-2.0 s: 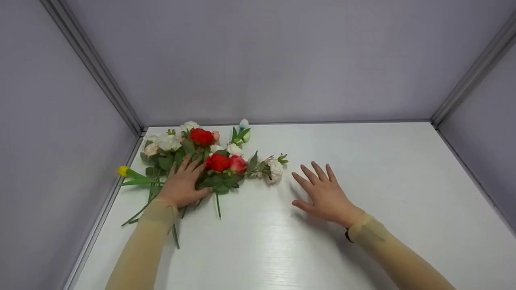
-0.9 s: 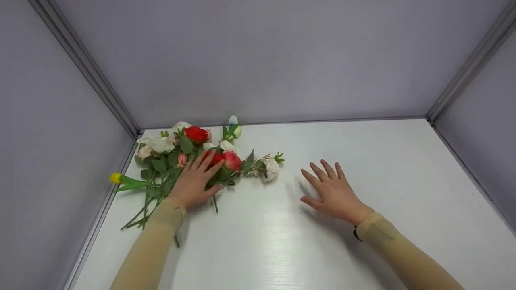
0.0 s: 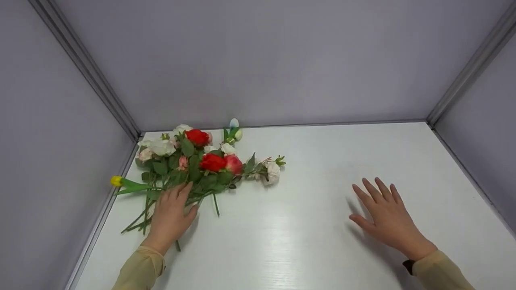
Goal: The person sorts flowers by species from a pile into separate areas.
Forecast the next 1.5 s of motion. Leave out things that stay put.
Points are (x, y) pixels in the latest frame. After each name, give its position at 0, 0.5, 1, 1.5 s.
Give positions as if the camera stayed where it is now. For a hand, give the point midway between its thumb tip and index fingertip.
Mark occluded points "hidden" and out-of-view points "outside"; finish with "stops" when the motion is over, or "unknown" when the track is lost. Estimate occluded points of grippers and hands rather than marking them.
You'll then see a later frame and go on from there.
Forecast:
left hand: (195, 192) (180, 188) (189, 178) (203, 161)
right hand: (351, 199) (344, 203) (331, 200) (321, 195)

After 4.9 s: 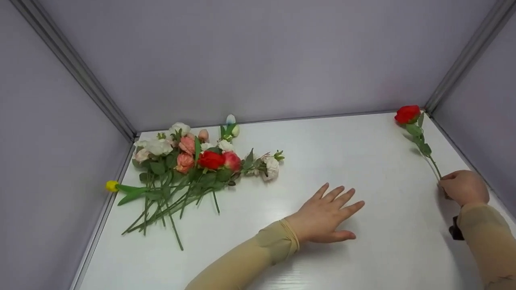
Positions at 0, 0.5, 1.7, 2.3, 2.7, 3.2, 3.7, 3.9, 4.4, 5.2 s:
yellow tulip: (145, 191) (145, 191) (145, 191) (145, 191) (141, 189) (146, 188) (195, 150) (244, 149) (284, 152) (290, 155)
left hand: (360, 217) (359, 217) (337, 198) (191, 172) (155, 188) (158, 184) (209, 158) (254, 160) (287, 156) (292, 157)
right hand: (439, 182) (437, 184) (428, 165) (305, 175) (254, 210) (265, 210) (274, 194) (278, 194) (295, 197) (298, 193)

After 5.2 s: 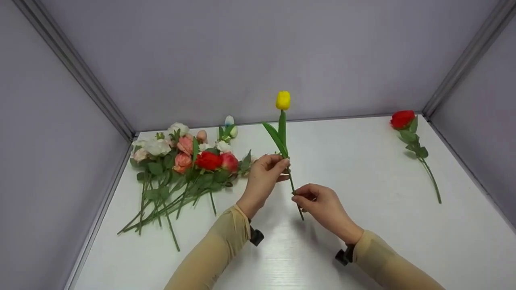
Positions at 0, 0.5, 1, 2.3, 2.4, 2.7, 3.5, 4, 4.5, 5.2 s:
yellow tulip: (286, 157) (340, 152) (344, 156) stops
white rose: (159, 176) (159, 176) (159, 176) (159, 176) (159, 176) (159, 176) (159, 176) (160, 166) (248, 148) (272, 147)
left hand: (289, 159) (312, 196) (318, 209) (255, 181) (232, 176) (168, 174) (160, 186) (161, 165) (245, 144) (272, 143)
right hand: (294, 195) (346, 177) (355, 179) (332, 171) (319, 175) (274, 197) (243, 225) (254, 217) (267, 205) (279, 203)

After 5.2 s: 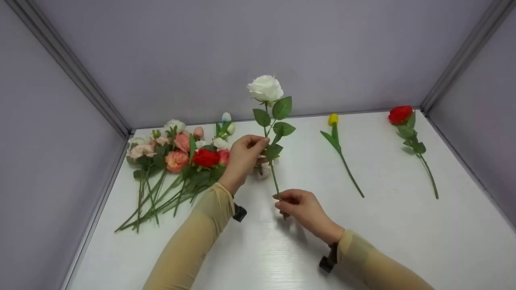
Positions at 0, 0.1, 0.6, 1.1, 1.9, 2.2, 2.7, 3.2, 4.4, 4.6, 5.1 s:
white rose: (268, 143) (268, 143) (276, 142) (277, 141) (391, 146) (396, 153) stops
left hand: (269, 140) (270, 140) (279, 161) (281, 160) (339, 220) (342, 227) (335, 223) (315, 205) (140, 182) (144, 182) (137, 180)
right hand: (276, 200) (276, 200) (278, 197) (286, 192) (402, 181) (412, 186) (411, 185) (407, 172) (224, 236) (224, 238) (230, 235)

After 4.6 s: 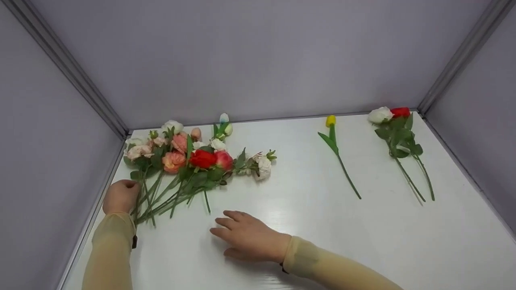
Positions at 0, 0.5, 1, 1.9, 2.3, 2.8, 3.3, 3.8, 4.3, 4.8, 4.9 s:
pale pink peony sprig: (139, 175) (134, 174) (134, 154) (272, 138) (269, 143) (268, 147) (283, 146) (283, 156) stops
left hand: (141, 183) (134, 180) (137, 159) (274, 153) (275, 153) (274, 157) (276, 169) (256, 207) (250, 207) (202, 181) (186, 178)
right hand: (220, 239) (226, 236) (236, 228) (277, 195) (278, 202) (277, 202) (291, 190) (291, 187) (292, 186) (283, 180) (274, 186)

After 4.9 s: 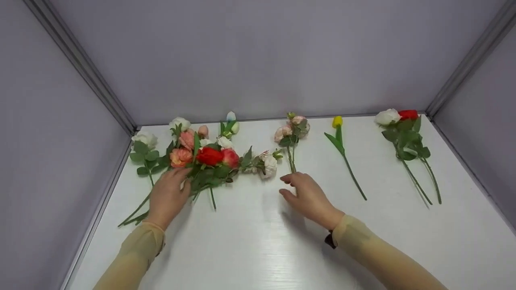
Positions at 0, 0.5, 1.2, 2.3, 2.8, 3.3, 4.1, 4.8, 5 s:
white rose: (169, 156) (169, 156) (158, 156) (288, 149) (300, 145) (296, 147) (349, 133) (423, 153) (421, 156)
left hand: (193, 174) (167, 178) (158, 174) (282, 178) (292, 203) (293, 208) (327, 238) (344, 259) (343, 260)
right hand: (280, 185) (214, 242) (231, 236) (286, 156) (296, 150) (293, 158) (350, 151) (425, 166) (424, 169)

